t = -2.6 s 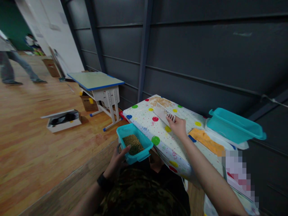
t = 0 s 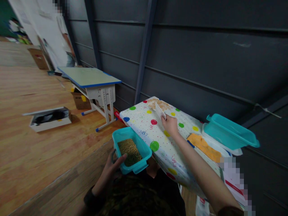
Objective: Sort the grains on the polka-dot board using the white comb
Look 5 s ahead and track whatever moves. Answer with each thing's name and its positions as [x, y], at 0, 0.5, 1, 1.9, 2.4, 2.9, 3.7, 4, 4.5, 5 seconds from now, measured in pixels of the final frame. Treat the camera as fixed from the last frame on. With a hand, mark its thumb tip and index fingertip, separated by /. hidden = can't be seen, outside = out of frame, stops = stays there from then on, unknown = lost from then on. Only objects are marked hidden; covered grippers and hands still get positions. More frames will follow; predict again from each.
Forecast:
white slotted plastic comb: [160, 113] [158, 113] [149, 115] [147, 111] [164, 121] [151, 117] [141, 105] [147, 99] [172, 110] [164, 113]
small teal container of grains: [131, 151] [131, 151] [131, 151] [130, 151] [131, 150] [130, 152] [129, 155] [129, 156] [127, 155] [125, 154]
right hand: [162, 117]/[161, 118] [161, 119]/[159, 119] [152, 121]/[149, 117] [149, 117]/[147, 118] [169, 123]/[169, 118] [155, 115]/[153, 112] [143, 105]/[143, 102] [149, 99]/[151, 98] [175, 110]/[175, 114] [169, 117]/[167, 116]

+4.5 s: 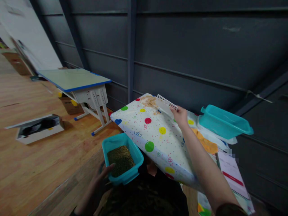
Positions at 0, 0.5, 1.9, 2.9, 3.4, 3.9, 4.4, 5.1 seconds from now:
white slotted plastic comb: [165, 106] [157, 110] [168, 102] [167, 118] [162, 110] [156, 110] [156, 110] [154, 111]
small teal container of grains: [122, 158] [119, 158] [125, 165] hidden hidden [125, 160] [127, 162] [128, 163]
left hand: [115, 161]/[110, 157] [115, 162]/[107, 154] [116, 169]/[119, 159] unknown
right hand: [169, 106]/[169, 110] [163, 113]/[160, 112] [173, 107]/[169, 106] [166, 127]/[167, 118] [164, 117]/[162, 110] [161, 115]/[159, 112] [162, 116]/[160, 113] [160, 117]/[158, 114]

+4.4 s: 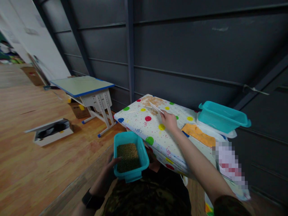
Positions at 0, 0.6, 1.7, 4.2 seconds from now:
white slotted plastic comb: [155, 109] [153, 110] [149, 116] [164, 127]
small teal container of grains: [130, 156] [130, 157] [134, 157] [141, 159]
left hand: [123, 157]/[121, 147] [123, 156]/[122, 147] [125, 156]/[125, 148] [133, 159]/[129, 149]
right hand: [161, 114]/[160, 111] [159, 115]/[158, 112] [154, 123]/[151, 118] [173, 133]/[169, 129]

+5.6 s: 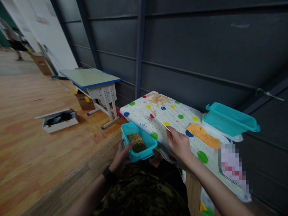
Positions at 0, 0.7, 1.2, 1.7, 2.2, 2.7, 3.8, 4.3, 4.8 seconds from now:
white slotted plastic comb: [159, 123] [162, 114] [153, 105] [139, 102] [134, 103] [159, 105] [163, 108] [153, 101] [160, 102]
right hand: [169, 133]/[164, 128] [168, 117]/[167, 115] [156, 105]/[156, 105] [141, 107]/[141, 106] [136, 107]/[135, 106] [162, 104]/[163, 104] [167, 115]/[166, 109] [153, 107]/[153, 102] [163, 103]/[163, 103]

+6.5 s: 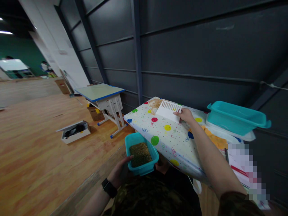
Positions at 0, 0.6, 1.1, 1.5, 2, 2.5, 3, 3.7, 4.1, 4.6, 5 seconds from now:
white slotted plastic comb: [168, 111] [159, 109] [154, 112] [152, 114] [152, 112] [149, 115] [155, 122] [153, 124] [153, 125] [158, 119] [158, 122]
left hand: [134, 156]/[138, 153] [132, 153]/[136, 152] [131, 154]/[135, 155] [132, 155]/[137, 155] [133, 155]/[137, 155] [134, 153]/[138, 152] [134, 151]/[138, 150] stops
right hand: [175, 112]/[176, 113] [166, 112]/[166, 114] [162, 115]/[163, 116] [160, 117]/[159, 117] [160, 116]/[159, 116] [157, 119]/[157, 120] [164, 126]/[163, 126] [162, 130]/[160, 131] [161, 130]/[159, 130] [166, 126]/[166, 128] [165, 126]/[166, 128]

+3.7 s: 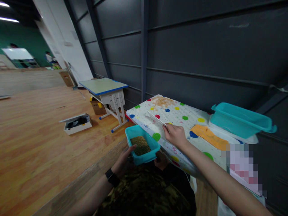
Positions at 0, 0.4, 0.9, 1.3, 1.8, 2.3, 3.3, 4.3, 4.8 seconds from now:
white slotted plastic comb: [156, 121] [155, 121] [161, 116] [160, 119] [154, 123] [158, 115] [156, 117] [152, 125] [164, 105]
right hand: [164, 127]/[162, 128] [163, 127]/[161, 128] [168, 124]/[168, 126] [168, 123]/[168, 126] [163, 129]/[161, 129] [165, 121]/[165, 121] [165, 121]/[164, 120] [162, 127]/[160, 129] [171, 111]/[171, 112]

